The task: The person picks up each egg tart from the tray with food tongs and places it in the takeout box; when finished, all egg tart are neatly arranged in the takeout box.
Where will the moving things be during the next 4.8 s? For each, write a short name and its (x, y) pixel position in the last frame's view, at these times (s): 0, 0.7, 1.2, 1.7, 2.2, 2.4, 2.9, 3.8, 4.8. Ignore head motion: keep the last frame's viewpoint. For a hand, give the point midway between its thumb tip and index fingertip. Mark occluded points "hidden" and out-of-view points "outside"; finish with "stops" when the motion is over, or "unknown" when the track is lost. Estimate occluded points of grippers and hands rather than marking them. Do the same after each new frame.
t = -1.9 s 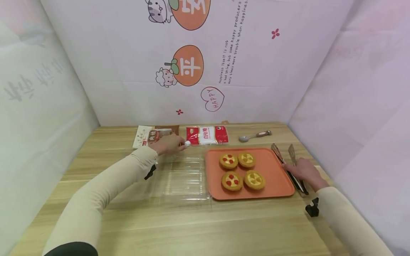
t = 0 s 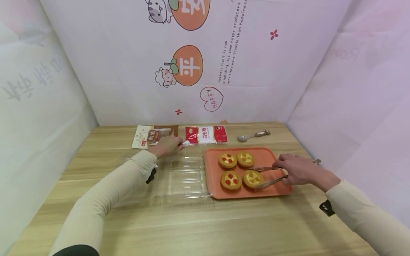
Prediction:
metal food tongs: (277, 174) (274, 156) (216, 154) (195, 171) (194, 172) (194, 168) (220, 152) (272, 158) (272, 152)
yellow-topped egg tart: (253, 179) (248, 161) (193, 165) (177, 185) stops
yellow-topped egg tart: (245, 160) (245, 160) (245, 160) (245, 160) (245, 160) (245, 160) (245, 160) (245, 160) (246, 152)
right hand: (283, 174) (277, 157) (221, 154) (201, 169) (200, 170) (201, 166) (224, 153) (276, 159) (275, 154)

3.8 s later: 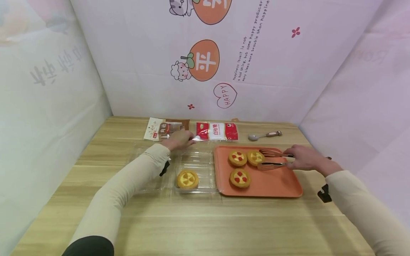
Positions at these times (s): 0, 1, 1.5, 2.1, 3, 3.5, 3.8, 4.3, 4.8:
metal food tongs: (284, 159) (286, 153) (249, 149) (226, 154) (219, 156) (257, 147) (270, 165) (268, 176) (267, 161)
yellow-topped egg tart: (255, 158) (259, 151) (221, 152) (205, 162) (204, 169) stops
red-topped egg tart: (240, 178) (240, 178) (240, 178) (240, 178) (240, 178) (240, 178) (240, 178) (240, 178) (239, 163)
right hand: (288, 161) (289, 155) (255, 148) (234, 156) (231, 157) (262, 147) (277, 164) (272, 175) (270, 161)

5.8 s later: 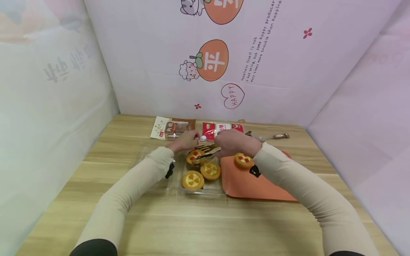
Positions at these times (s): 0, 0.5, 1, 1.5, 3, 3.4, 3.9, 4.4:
metal food tongs: (214, 149) (210, 154) (211, 151) (213, 151) (271, 158) (270, 152) (240, 140) (228, 147)
red-topped egg tart: (243, 160) (243, 160) (243, 160) (243, 160) (244, 159) (243, 152) (215, 144) (210, 154)
right hand: (223, 153) (221, 156) (222, 154) (221, 154) (275, 158) (272, 152) (244, 142) (235, 149)

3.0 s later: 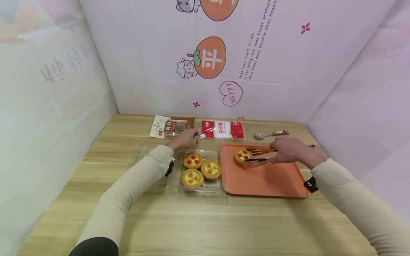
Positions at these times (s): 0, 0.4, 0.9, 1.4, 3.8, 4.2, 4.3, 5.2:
metal food tongs: (269, 155) (268, 149) (238, 138) (226, 145) (308, 169) stops
red-topped egg tart: (243, 156) (242, 150) (213, 142) (209, 152) (211, 154) stops
left hand: (202, 138) (202, 138) (202, 138) (202, 138) (203, 139) (204, 138) (202, 135) (143, 148)
right hand: (274, 155) (271, 150) (242, 140) (233, 147) (306, 163) unknown

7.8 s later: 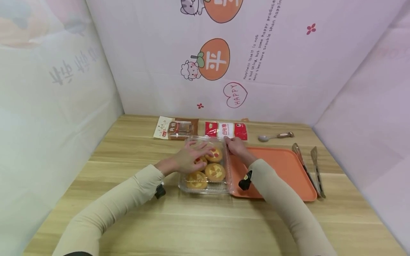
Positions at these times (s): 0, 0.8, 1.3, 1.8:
right hand: (230, 142) (237, 198) stops

